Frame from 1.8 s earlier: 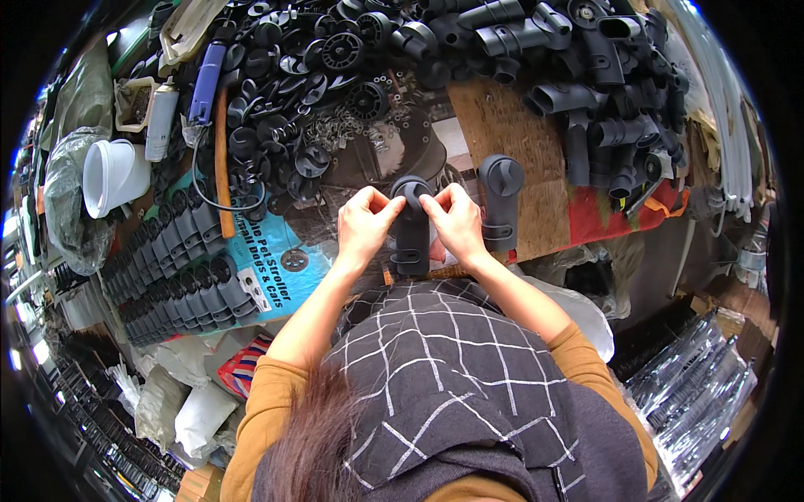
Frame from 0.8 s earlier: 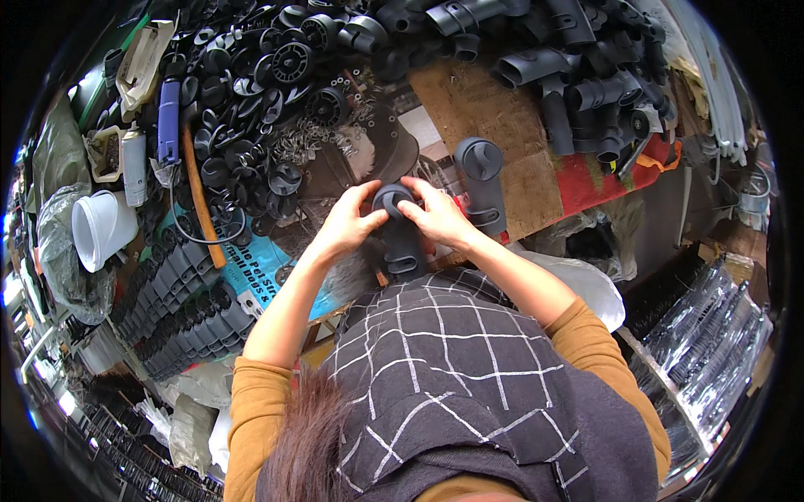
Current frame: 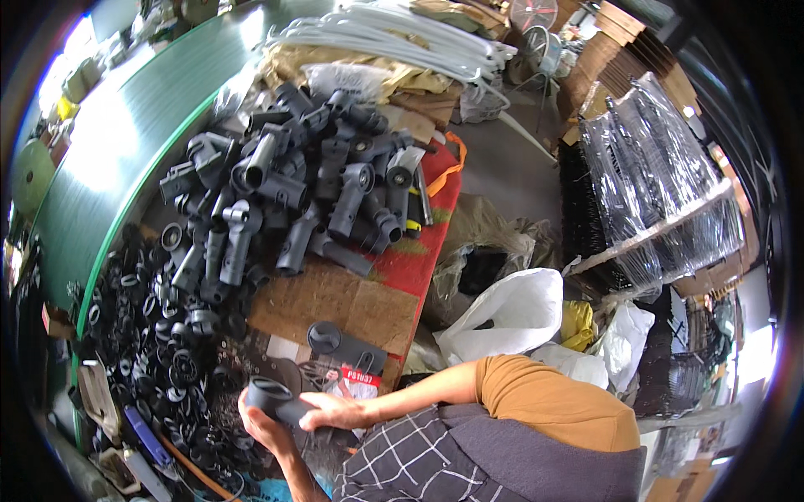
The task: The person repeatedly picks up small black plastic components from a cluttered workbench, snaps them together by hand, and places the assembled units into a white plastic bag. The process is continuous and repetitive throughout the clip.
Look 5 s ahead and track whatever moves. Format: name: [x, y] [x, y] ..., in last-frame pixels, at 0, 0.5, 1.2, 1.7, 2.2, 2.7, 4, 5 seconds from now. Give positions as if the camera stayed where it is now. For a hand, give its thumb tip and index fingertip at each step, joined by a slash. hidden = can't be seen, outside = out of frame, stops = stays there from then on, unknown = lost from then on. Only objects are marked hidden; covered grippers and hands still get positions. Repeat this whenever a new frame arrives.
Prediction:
black plastic tubular joint housing: [284, 404] [291, 409] [318, 409] [324, 408] [398, 357] [479, 325] hidden hidden
round black plastic knob cap: [269, 389] [270, 395] [301, 392] [296, 382] [386, 334] hidden hidden hidden
black plastic joint housing with knob cap: [345, 348] [345, 348] [345, 348] [340, 340] [425, 365] [490, 310] hidden hidden
black plastic tubular joint housing: [350, 198] [350, 198] [350, 198] [350, 198] [350, 198] [350, 198] [319, 408] [329, 417]
left hand: [247, 408]/[253, 384] [234, 408]/[265, 388] [258, 402]/[287, 387] [322, 389]/[277, 381] [363, 358]/[335, 336] [344, 371]/[332, 357] [302, 401]/[291, 395] [316, 413]/[312, 419]
right hand: [300, 423]/[296, 406] [306, 423]/[304, 394] [340, 428]/[316, 384] [348, 353]/[346, 315] [428, 373]/[406, 367] [484, 312]/[487, 319] [281, 354]/[273, 341] [319, 393]/[325, 382]

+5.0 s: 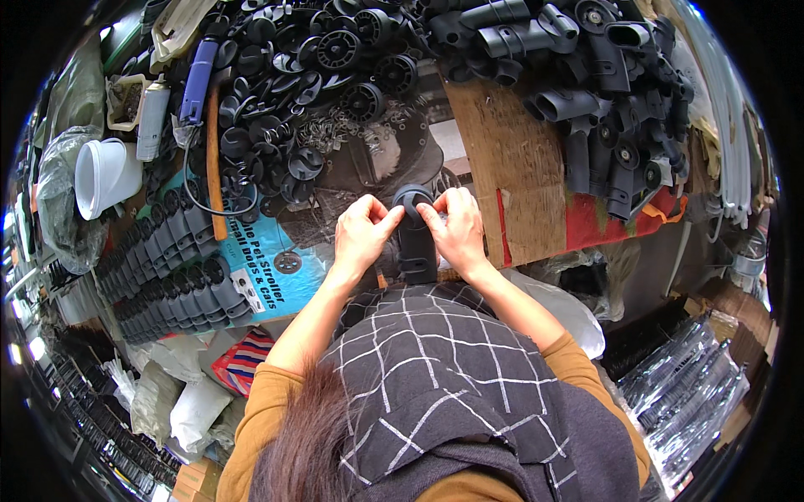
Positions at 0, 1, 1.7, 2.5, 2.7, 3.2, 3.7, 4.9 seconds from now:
black plastic tubular joint housing: [416, 238] [412, 206] [429, 229] [457, 210] [472, 204] [494, 216] stops
round black plastic knob cap: [413, 203] [401, 181] [428, 189] [461, 187] [478, 184] [494, 187] stops
black plastic tubular joint housing: [628, 34] [628, 34] [628, 34] [628, 34] [628, 34] [628, 33] [376, 217] [396, 244]
left hand: [396, 215]/[383, 214] [411, 195]/[382, 169] [374, 163]/[411, 165] [415, 152]/[447, 168] [445, 151]/[461, 170] [427, 188]/[430, 173] [365, 170]/[361, 157] [378, 215]/[376, 213]
right hand: [424, 206]/[441, 205] [405, 240]/[432, 194] [417, 231]/[432, 208] [433, 241]/[471, 190] [452, 226]/[492, 189] [617, 16]/[614, 38] [416, 159]/[418, 138] [407, 223]/[416, 225]

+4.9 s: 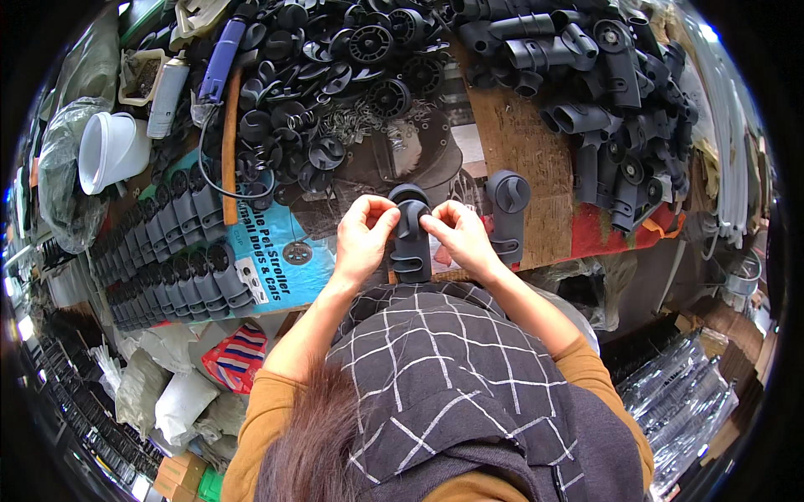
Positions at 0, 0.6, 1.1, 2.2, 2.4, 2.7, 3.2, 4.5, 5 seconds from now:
black plastic tubular joint housing: [506, 216] [506, 216] [506, 216] [506, 216] [506, 216] [506, 216] [506, 216] [538, 331] [539, 323]
black plastic tubular joint housing: [410, 241] [409, 238] [408, 246] [418, 225] [417, 227] [425, 252] [425, 230] [539, 312] [527, 311]
round black plastic knob cap: [411, 216] [408, 203] [407, 215] [422, 188] [421, 190] [432, 210] [431, 198] [560, 313] hidden
left hand: [396, 211]/[393, 208] [394, 209]/[389, 186] [397, 221]/[398, 201] [348, 152]/[413, 166] [361, 159]/[409, 165] [375, 169]/[417, 177] [380, 156]/[421, 172] [493, 235]/[502, 209] [458, 212]/[466, 191]
right hand: [423, 221]/[431, 223] [417, 203]/[422, 191] [412, 218]/[416, 200] [407, 255]/[415, 206] [405, 251]/[417, 208] [432, 217]/[449, 215] [412, 268]/[444, 209] [546, 333]/[539, 317] [553, 321]/[541, 323]

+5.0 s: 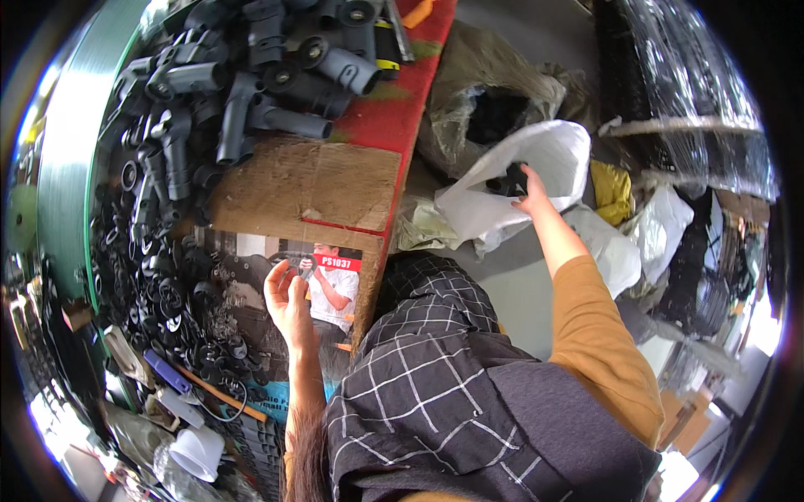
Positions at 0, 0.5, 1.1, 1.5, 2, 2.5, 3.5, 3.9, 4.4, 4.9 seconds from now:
black plastic tubular joint housing: [361, 31] [340, 53] [308, 310] [292, 329] [292, 329] [305, 319] [306, 315] [245, 347] [258, 356] [258, 307]
round black plastic knob cap: hidden hidden hidden [229, 278] [290, 318] [288, 302] [288, 301] [227, 323] [241, 327] [251, 289]
left hand: [300, 279]/[286, 264] [284, 299]/[271, 288] [287, 296]/[277, 289] [258, 303]/[252, 297] [312, 321]/[290, 300] [295, 308]/[278, 296] [312, 300]/[289, 300] [218, 342]/[235, 305] [227, 334]/[245, 306] [234, 294]/[250, 273]
right hand: [520, 164]/[523, 173] [330, 72]/[362, 54] [214, 225]/[214, 216] [238, 264]/[226, 255] [292, 303]/[293, 288] [300, 288]/[292, 274] [289, 298]/[291, 274] [275, 349]/[274, 320] [250, 329]/[255, 298] [293, 321]/[263, 259]

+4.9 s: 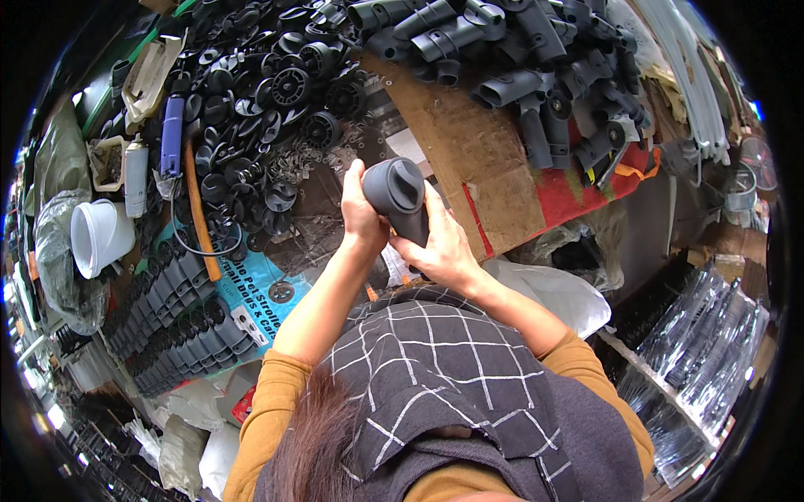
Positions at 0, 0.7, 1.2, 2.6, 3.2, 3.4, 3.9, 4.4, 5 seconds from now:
black plastic tubular joint housing: [403, 207] [445, 198] stops
round black plastic knob cap: [403, 184] [453, 174] stops
black plastic tubular joint housing: [509, 88] [518, 87] [377, 246] [386, 257] [385, 251] [386, 252] [387, 251] [389, 254] [363, 227]
round black plastic knob cap: hidden hidden hidden [370, 228] [373, 226] [375, 228] [375, 227] [376, 229] [356, 190]
left hand: [354, 162]/[392, 166] [372, 168]/[385, 166] [363, 211]/[355, 198] [356, 232]/[347, 219] [367, 236]/[353, 212] [367, 237]/[355, 213] [369, 238]/[359, 212] [375, 244]/[362, 214] [316, 197]/[333, 175]
right hand: [393, 243]/[424, 176] [503, 98]/[504, 95] [314, 111]/[328, 94] [376, 219]/[373, 214] [381, 223]/[379, 204] [383, 227]/[380, 206] [384, 227]/[377, 207] [381, 225]/[377, 207] [368, 249]/[358, 233]

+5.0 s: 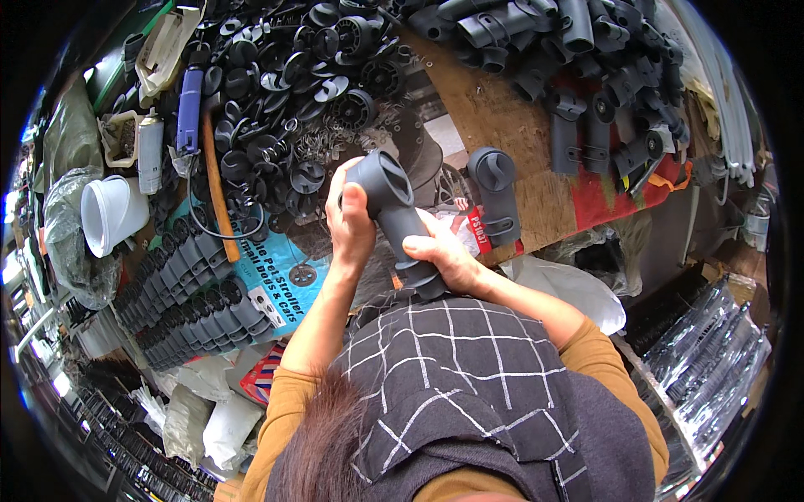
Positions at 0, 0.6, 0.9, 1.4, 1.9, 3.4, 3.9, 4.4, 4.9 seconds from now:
black plastic tubular joint housing: [495, 195] [495, 195] [495, 195] [495, 195] [522, 248] hidden hidden hidden hidden
round black plastic knob cap: [492, 168] [492, 168] [492, 168] [492, 168] [554, 215] hidden hidden hidden hidden
black plastic tubular joint housing: [398, 220] [425, 246] [435, 242] [439, 230] [477, 225] hidden hidden hidden hidden
round black plastic knob cap: [392, 178] [421, 200] [435, 203] [436, 172] [476, 173] hidden hidden hidden hidden
black plastic tubular joint housing: [565, 132] [565, 132] [565, 132] [565, 132] [565, 132] [565, 132] [563, 121] [408, 224] [409, 238]
left hand: [350, 186]/[367, 160] [350, 179]/[398, 176] [371, 176]/[413, 170] [455, 218]/[414, 158] [482, 203]/[468, 153] [535, 277]/[543, 272] [452, 224]/[452, 209] [392, 198]/[394, 176] [399, 212]/[404, 193]
right hand: [402, 244]/[390, 222] [422, 226]/[438, 201] [426, 234]/[450, 195] [458, 224]/[468, 210] [521, 264]/[497, 233] [556, 264]/[570, 255] [546, 141]/[566, 122] [402, 72]/[410, 66] outside

